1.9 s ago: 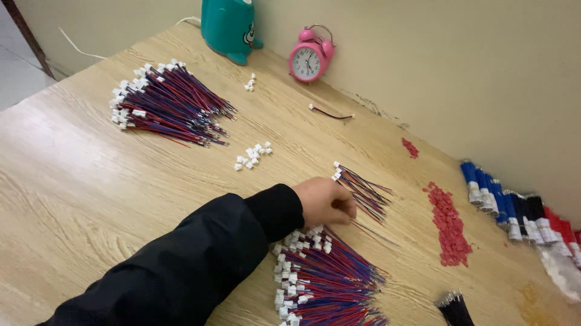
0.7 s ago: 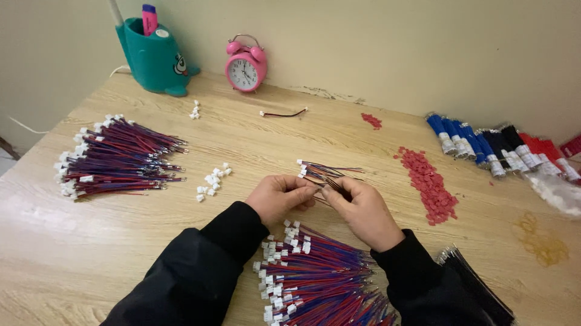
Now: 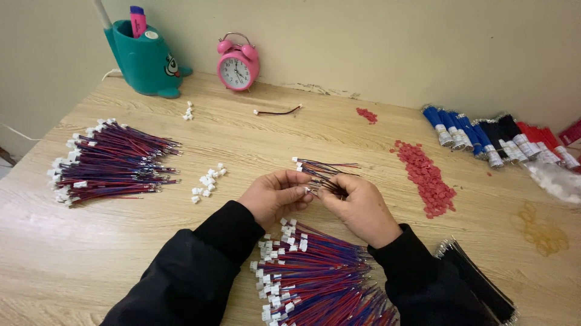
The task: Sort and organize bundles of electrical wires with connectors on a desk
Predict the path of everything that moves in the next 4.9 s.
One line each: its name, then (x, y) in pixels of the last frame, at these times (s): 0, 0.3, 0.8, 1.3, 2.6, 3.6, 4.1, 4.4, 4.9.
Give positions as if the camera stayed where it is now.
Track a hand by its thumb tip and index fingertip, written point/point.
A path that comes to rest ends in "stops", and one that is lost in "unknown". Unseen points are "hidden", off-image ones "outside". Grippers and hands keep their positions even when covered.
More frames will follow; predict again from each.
small bunch of black wires: (333, 187) (334, 186) (331, 190) (329, 171) (321, 186) (335, 184) (335, 185) (334, 188) (343, 164)
red-blue wire with white connector: hidden hidden hidden hidden (328, 212) (316, 189) (317, 189) (317, 190) (321, 194)
left hand: (305, 191)/(308, 180) (305, 191)/(309, 179) (308, 192)/(310, 180) (302, 216)/(298, 205) (310, 190)/(310, 185) (306, 186)/(308, 173) (306, 188)/(308, 174) (310, 191)/(311, 178) (296, 192)/(303, 174)
right hand: (323, 197)/(324, 195) (324, 197)/(324, 196) (318, 193)/(318, 191) (325, 181)/(320, 179) (319, 193)/(317, 196) (323, 193)/(322, 190) (322, 192)/(321, 189) (320, 193)/(320, 190) (335, 169)/(327, 168)

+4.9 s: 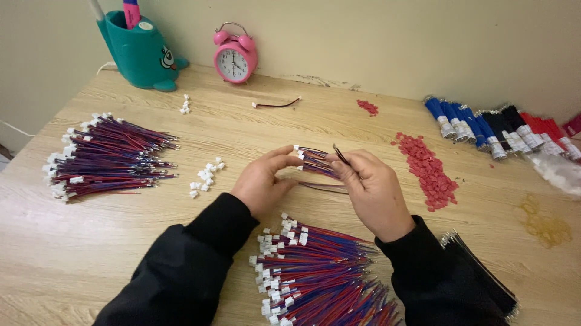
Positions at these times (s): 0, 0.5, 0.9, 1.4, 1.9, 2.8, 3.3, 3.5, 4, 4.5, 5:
small bunch of black wires: (341, 156) (318, 184) (310, 184) (314, 185) (317, 183) (328, 175) (328, 178) (328, 178) (330, 179) (330, 180) (326, 166)
red-blue wire with white connector: (320, 187) (303, 182) hidden hidden hidden hidden hidden hidden hidden hidden hidden
red-blue wire with white connector: hidden hidden (319, 206) (313, 194) (312, 187) stops
left hand: (295, 185)/(302, 166) (278, 219)/(290, 215) (291, 194)/(299, 188) (307, 189)/(307, 184) (310, 186)/(310, 182) (302, 180)/(306, 173) (301, 181)/(306, 174) (301, 182)/(306, 174) (303, 182)/(308, 175) (305, 184)/(310, 176) (299, 213)/(305, 200)
right hand: (333, 161)/(325, 160) (317, 188)/(314, 188) (314, 190)/(310, 194) (314, 192)/(311, 197) (314, 190)/(313, 186) (319, 182)/(317, 179) (320, 184)/(318, 183) (321, 183)/(319, 184) (321, 182)/(320, 184) (317, 184)/(315, 183) (329, 169)/(323, 169)

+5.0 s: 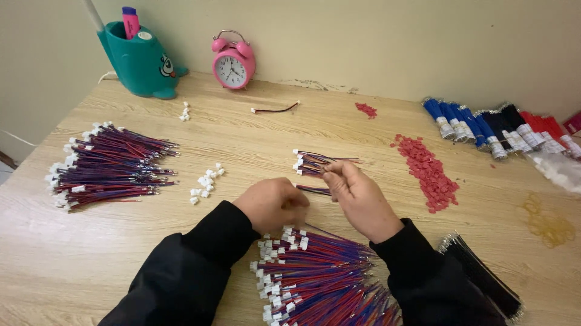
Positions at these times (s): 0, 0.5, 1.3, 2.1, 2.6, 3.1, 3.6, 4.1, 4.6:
small bunch of black wires: (325, 170) (320, 182) (330, 186) (328, 189) (316, 177) (312, 196) (316, 195) (317, 193) (311, 190)
red-blue wire with white connector: hidden (313, 215) (311, 192) (311, 193) (315, 191) (303, 188) (303, 188) (303, 188) hidden
red-blue wire with white connector: hidden hidden hidden hidden hidden hidden (326, 231) (327, 231) (329, 212)
left hand: (299, 217)/(305, 204) (303, 210)/(306, 206) (301, 186)/(307, 184) (306, 187)/(310, 186) (308, 202)/(313, 183) (305, 238)/(306, 232) (304, 222)/(307, 217) (297, 222)/(309, 218) (303, 193)/(304, 181)
right hand: (327, 173)/(322, 173) (322, 188)/(318, 187) (317, 194)/(318, 193) (315, 193)/(317, 192) (324, 178)/(315, 173) (316, 201)/(313, 202) (320, 196)/(316, 197) (319, 195)/(315, 196) (314, 193)/(311, 196)

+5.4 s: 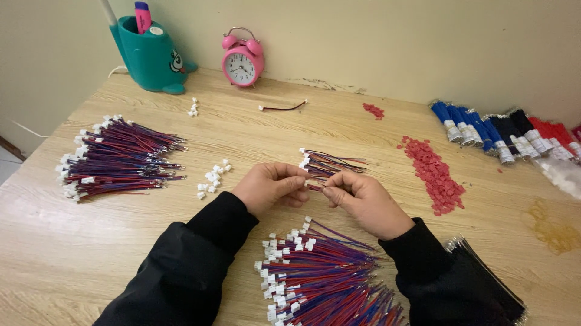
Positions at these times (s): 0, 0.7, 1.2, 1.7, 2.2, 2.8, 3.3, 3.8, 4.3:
left hand: (305, 181)/(308, 177) (309, 189)/(313, 180) (309, 188)/(313, 180) (309, 187)/(312, 180) (311, 192)/(315, 184) (299, 178)/(303, 165) (300, 183)/(303, 171) (297, 183)/(304, 176) (335, 201)/(344, 186)
right hand: (327, 190)/(322, 188) (330, 192)/(327, 190) (326, 193)/(326, 190) (326, 190)/(325, 192) (322, 192)/(322, 194) (328, 192)/(325, 188) (428, 233)/(428, 221) (464, 261)/(478, 265) (487, 251)/(491, 255)

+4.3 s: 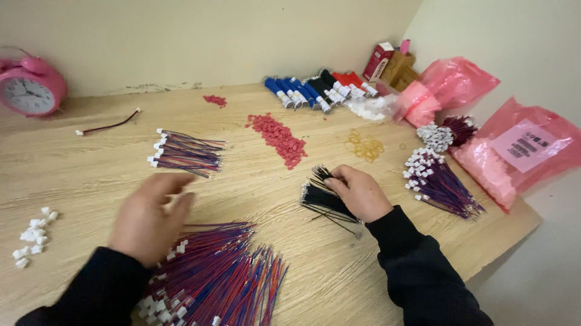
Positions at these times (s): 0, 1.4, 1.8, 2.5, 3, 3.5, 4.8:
small bundle of three-colour connector wires: (187, 152) (187, 152) (187, 152) (191, 149) (162, 148) stops
handful of black wires: (327, 178) (406, 141) (259, 158) (210, 138) (206, 160) (202, 183) (207, 179)
red-blue wire with white connector: hidden hidden hidden hidden hidden (200, 226) (186, 194)
left hand: (191, 196)/(195, 179) (328, 208)/(326, 181) (175, 178)/(179, 164) (200, 155)/(191, 139) (201, 144)/(214, 132) (178, 223)/(185, 216) (182, 196)/(187, 189)
right hand: (328, 181)/(332, 183) (426, 126)/(406, 122) (265, 144)/(258, 145) (209, 147)/(210, 155) (188, 178)/(192, 190) (193, 186)/(196, 191) (194, 188)/(190, 186)

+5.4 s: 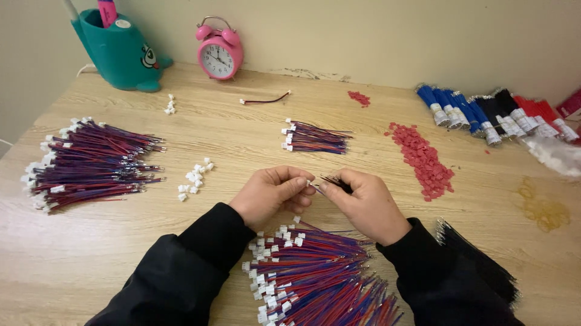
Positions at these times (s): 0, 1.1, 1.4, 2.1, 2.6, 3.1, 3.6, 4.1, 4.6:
handful of black wires: (340, 184) (372, 153) (344, 164) (340, 187) (341, 185) (338, 188) (334, 187) (320, 207) (331, 195)
red-blue wire with white connector: (318, 187) (319, 175) (309, 171) (309, 171) (309, 171) (309, 171) (309, 171) hidden hidden
red-blue wire with white connector: (323, 231) (323, 231) (323, 231) (319, 196) (315, 190) (316, 191) (317, 189) (318, 174) (315, 174)
left hand: (305, 181)/(311, 178) (291, 168)/(293, 161) (297, 221)/(304, 207) (302, 194)/(308, 184) (303, 187)/(307, 178) (306, 189)/(308, 179) (311, 192)/(312, 181) (288, 175)/(294, 164) (302, 182)/(309, 185)
right hand: (328, 187)/(325, 187) (359, 150)/(352, 147) (341, 166)/(333, 169) (321, 188)/(319, 186) (324, 189)/(322, 187) (321, 190)/(323, 190) (320, 188)/(322, 189) (314, 208)/(315, 209) (321, 205)/(324, 200)

